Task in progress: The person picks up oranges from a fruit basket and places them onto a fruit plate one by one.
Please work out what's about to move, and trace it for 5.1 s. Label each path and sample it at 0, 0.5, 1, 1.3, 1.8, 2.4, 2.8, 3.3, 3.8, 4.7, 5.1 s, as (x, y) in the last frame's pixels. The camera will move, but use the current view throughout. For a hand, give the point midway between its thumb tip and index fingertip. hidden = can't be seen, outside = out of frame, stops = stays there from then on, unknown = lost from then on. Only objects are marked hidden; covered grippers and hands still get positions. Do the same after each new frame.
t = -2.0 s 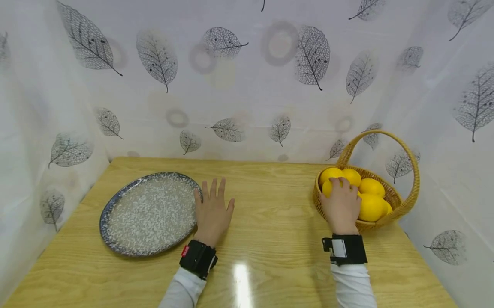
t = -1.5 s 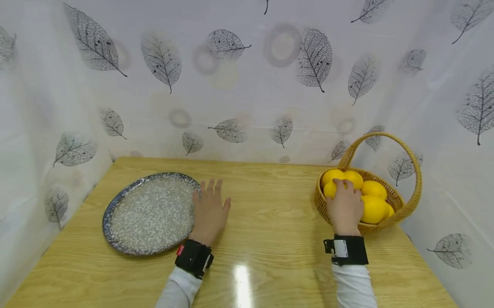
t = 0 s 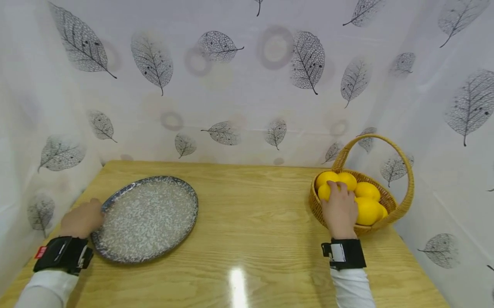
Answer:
speckled gray plate: (145, 219) (153, 219) (160, 218) (178, 219) (212, 216) (236, 218) (243, 219) stops
yellow citrus fruit: (332, 194) (332, 194) (332, 194) (332, 194) (331, 193) (332, 194) (332, 195) (330, 194) (330, 194) (312, 179) (270, 177)
right hand: (326, 190) (326, 191) (326, 193) (326, 193) (326, 193) (326, 193) (326, 193) (326, 193) (326, 193) (307, 181) (267, 178)

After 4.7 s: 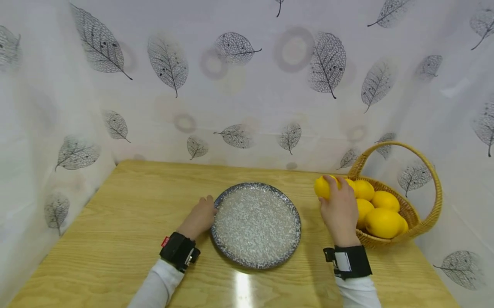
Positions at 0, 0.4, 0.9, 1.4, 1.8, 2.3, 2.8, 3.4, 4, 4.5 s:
yellow citrus fruit: (329, 187) (284, 183) (251, 192) (248, 193) (249, 195) (250, 198) stops
right hand: (323, 188) (280, 184) (248, 192) (248, 192) (248, 193) (248, 198) (247, 198) (249, 199) (248, 201) (255, 203)

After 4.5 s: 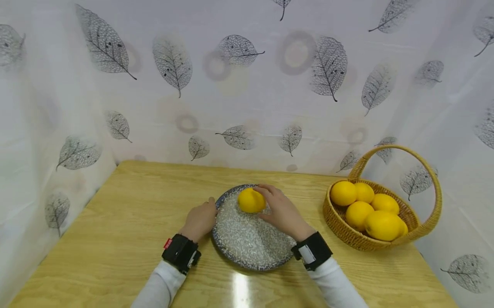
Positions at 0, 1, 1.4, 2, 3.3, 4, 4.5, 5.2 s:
yellow citrus fruit: (384, 225) (384, 225) (384, 225) (385, 226) (383, 223) (378, 219) (376, 215) (341, 197)
right hand: (256, 203) (332, 197) (349, 204) (369, 213) (369, 218) (365, 215) (363, 210) (331, 195)

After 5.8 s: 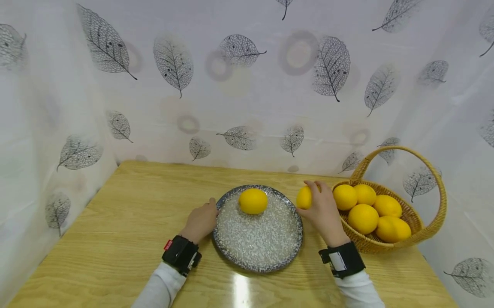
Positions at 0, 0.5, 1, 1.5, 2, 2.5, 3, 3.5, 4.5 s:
yellow citrus fruit: (310, 198) (298, 200) (292, 201) (286, 204) stops
right hand: (302, 196) (291, 197) (286, 197) (278, 203) (274, 209) (275, 207) (277, 207) stops

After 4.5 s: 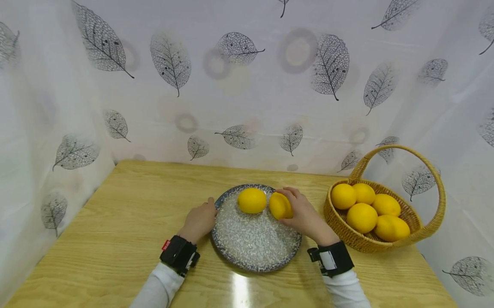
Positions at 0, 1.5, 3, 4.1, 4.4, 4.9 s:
right hand: (279, 206) (322, 189) (355, 211) (354, 212) (354, 211) (355, 208)

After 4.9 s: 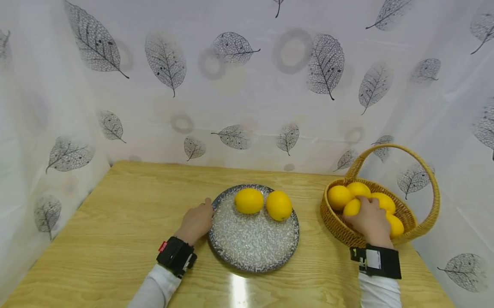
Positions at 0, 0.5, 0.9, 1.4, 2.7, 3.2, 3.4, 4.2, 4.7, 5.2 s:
yellow citrus fruit: (357, 210) (357, 207) (356, 205) (350, 199) (321, 188) (293, 184) (269, 188) (232, 209) (230, 213) (225, 215)
right hand: (352, 207) (351, 204) (350, 201) (344, 196) (314, 183) (284, 181) (262, 185) (223, 208) (220, 213) (220, 217)

